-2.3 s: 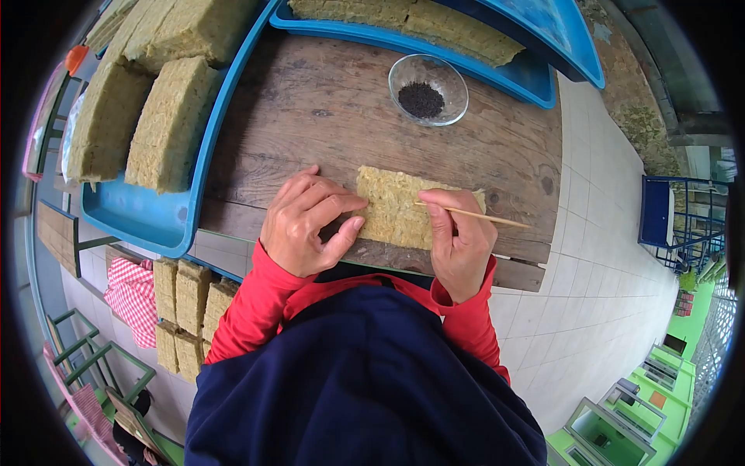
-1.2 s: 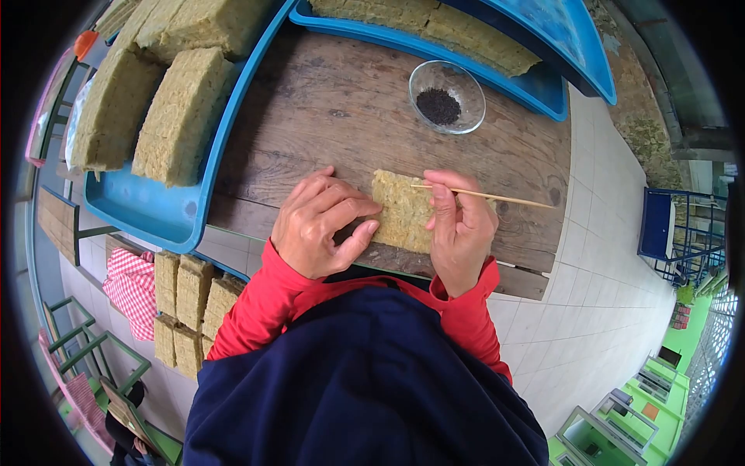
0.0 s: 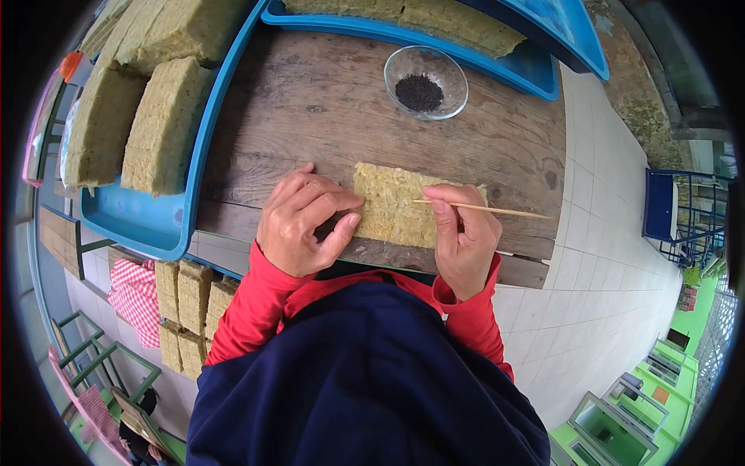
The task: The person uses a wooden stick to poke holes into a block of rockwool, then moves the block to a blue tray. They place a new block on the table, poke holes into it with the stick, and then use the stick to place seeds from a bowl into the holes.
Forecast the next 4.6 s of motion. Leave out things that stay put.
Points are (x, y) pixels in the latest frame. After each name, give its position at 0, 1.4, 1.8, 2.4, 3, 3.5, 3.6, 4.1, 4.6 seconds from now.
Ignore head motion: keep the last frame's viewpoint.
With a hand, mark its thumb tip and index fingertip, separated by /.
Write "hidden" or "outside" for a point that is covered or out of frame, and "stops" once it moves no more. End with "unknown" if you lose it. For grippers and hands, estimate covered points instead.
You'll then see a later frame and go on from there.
thin wooden stick: (481, 209) (468, 172) (467, 178) (451, 179) (455, 184) (439, 184) (436, 184) (425, 186) (518, 218)
right hand: (432, 195)/(429, 191) (413, 170)/(409, 165) (411, 172)/(407, 167) (401, 174)/(396, 166) (395, 180)/(388, 175) (382, 183)/(378, 177) (380, 183)/(376, 177) (377, 184)/(372, 176) (486, 209)/(473, 195)

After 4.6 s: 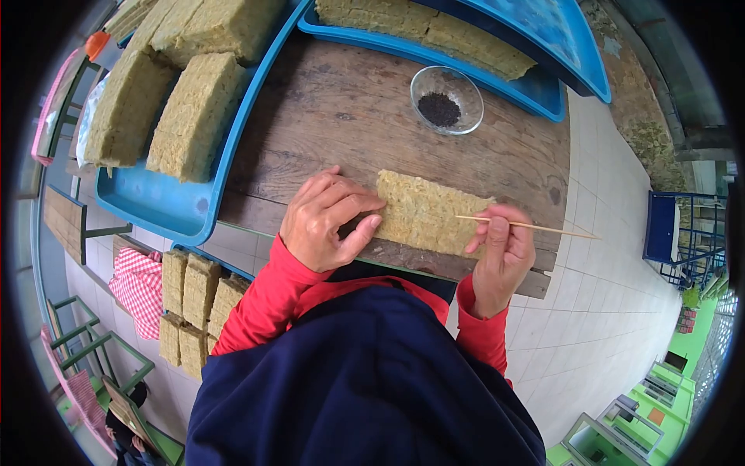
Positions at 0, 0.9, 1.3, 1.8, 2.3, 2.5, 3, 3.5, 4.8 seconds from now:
thin wooden stick: (526, 225) (558, 259) (557, 263) (503, 236) (508, 254) (479, 215) (454, 198) (528, 213) (565, 229)
left hand: (375, 217)/(377, 205) (378, 235)/(384, 226) (362, 227)/(367, 216) (368, 243)/(371, 229) (366, 225)/(369, 208) (367, 227)/(373, 207) (367, 227)/(374, 208) (367, 227)/(372, 208) (367, 219)/(370, 206)
right hand: (498, 216)/(487, 204) (535, 246)/(528, 236) (536, 254)/(529, 242) (475, 275)/(461, 270) (453, 238)/(456, 223) (418, 205)/(421, 188) (401, 193)/(400, 178) (483, 207)/(479, 196) (555, 231)/(533, 219)

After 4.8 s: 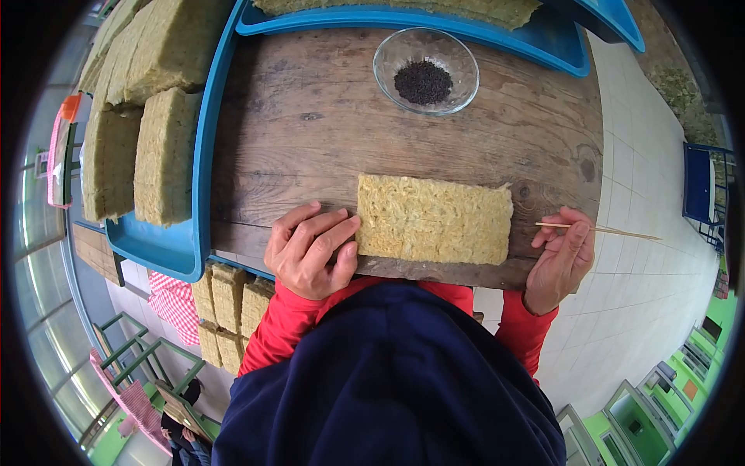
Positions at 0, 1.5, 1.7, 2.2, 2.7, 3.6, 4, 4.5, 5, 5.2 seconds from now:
thin wooden stick: (598, 228) (608, 227) (609, 228) (605, 232) (590, 217) (534, 200) stops
yellow rockwool block: (434, 220) (434, 220) (434, 220) (434, 220) (434, 220) (434, 220) (431, 214) (465, 207) hidden outside
left hand: (352, 234)/(353, 218) (346, 234)/(350, 216) (347, 234)/(349, 216) (347, 233)/(349, 217) (346, 235)/(348, 214) (360, 260)/(335, 191) (334, 243)/(312, 192) (323, 232)/(307, 190) (312, 218)/(303, 190) (314, 217)/(305, 187)
right hand: (586, 225)/(559, 207) (578, 219)/(552, 207) (577, 218)/(552, 206) (575, 217)/(551, 204) (563, 212)/(566, 188) (452, 277)/(469, 196) (406, 264)/(398, 190) (436, 276)/(450, 168) unknown

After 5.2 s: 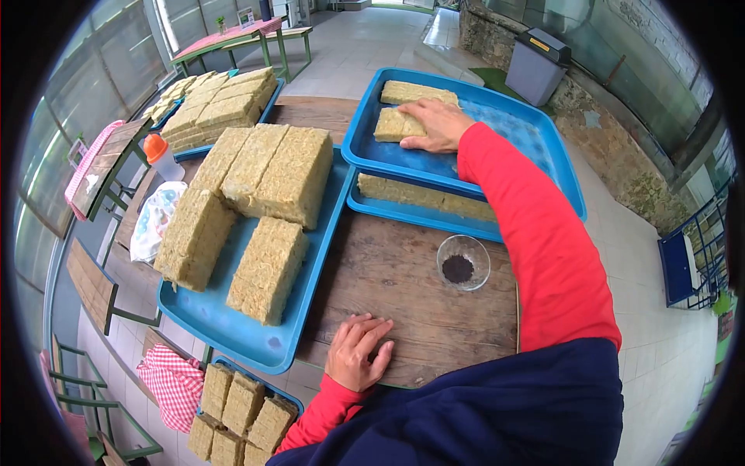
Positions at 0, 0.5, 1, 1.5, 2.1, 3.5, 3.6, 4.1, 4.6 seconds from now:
yellow rockwool block: (264, 267) (264, 267) (264, 267) (264, 267) (264, 267) (380, 310) (407, 333) (462, 331) (468, 345)
left hand: (389, 344)/(390, 324) (391, 345)/(390, 325) (392, 344)/(391, 324) (391, 344)/(390, 326) (391, 344)/(392, 326) (365, 346)/(363, 318) (344, 347)/(354, 312) (380, 348)/(385, 314) (423, 355)/(421, 333)
right hand: (402, 144)/(402, 108) (423, 146)/(433, 119) (416, 133)/(428, 110) (426, 133)/(435, 113) (313, 214)/(286, 200) (405, 326)/(372, 263) (431, 356)/(413, 291) (463, 362)/(475, 306) (472, 283)/(477, 274)

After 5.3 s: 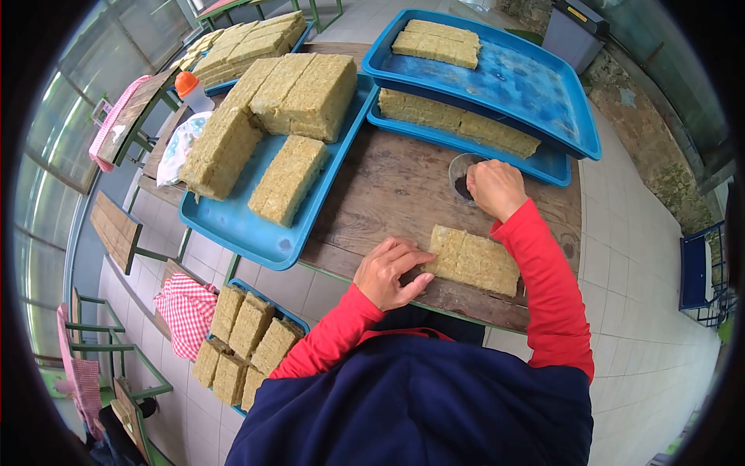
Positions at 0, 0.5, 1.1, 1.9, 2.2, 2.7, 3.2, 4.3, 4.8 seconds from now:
left hand: (427, 277)/(430, 257) (426, 279)/(428, 264) (422, 276)/(427, 268) (426, 279)/(427, 268) (428, 291)/(439, 274) (429, 290)/(437, 269) stops
right hand: (478, 182)/(477, 186) (486, 226)/(491, 228) (463, 272)/(466, 267) (448, 271)/(449, 264) (459, 263)/(460, 258) (475, 272)/(475, 266) (479, 275)/(478, 269) (495, 283)/(493, 278) (490, 273)/(487, 265)

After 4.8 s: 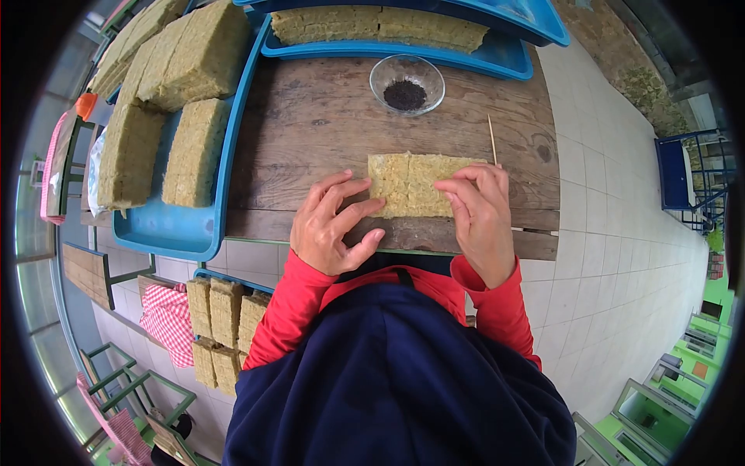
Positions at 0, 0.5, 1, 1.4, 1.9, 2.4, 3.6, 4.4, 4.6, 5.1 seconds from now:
right hand: (450, 197)/(444, 187) (471, 154)/(462, 141) (406, 85)/(407, 85) (409, 87)/(407, 88) (411, 84)/(410, 87) (483, 162)/(486, 163) (485, 198)/(487, 196) (494, 210)/(490, 205) (493, 191)/(492, 188) (415, 84)/(411, 85)

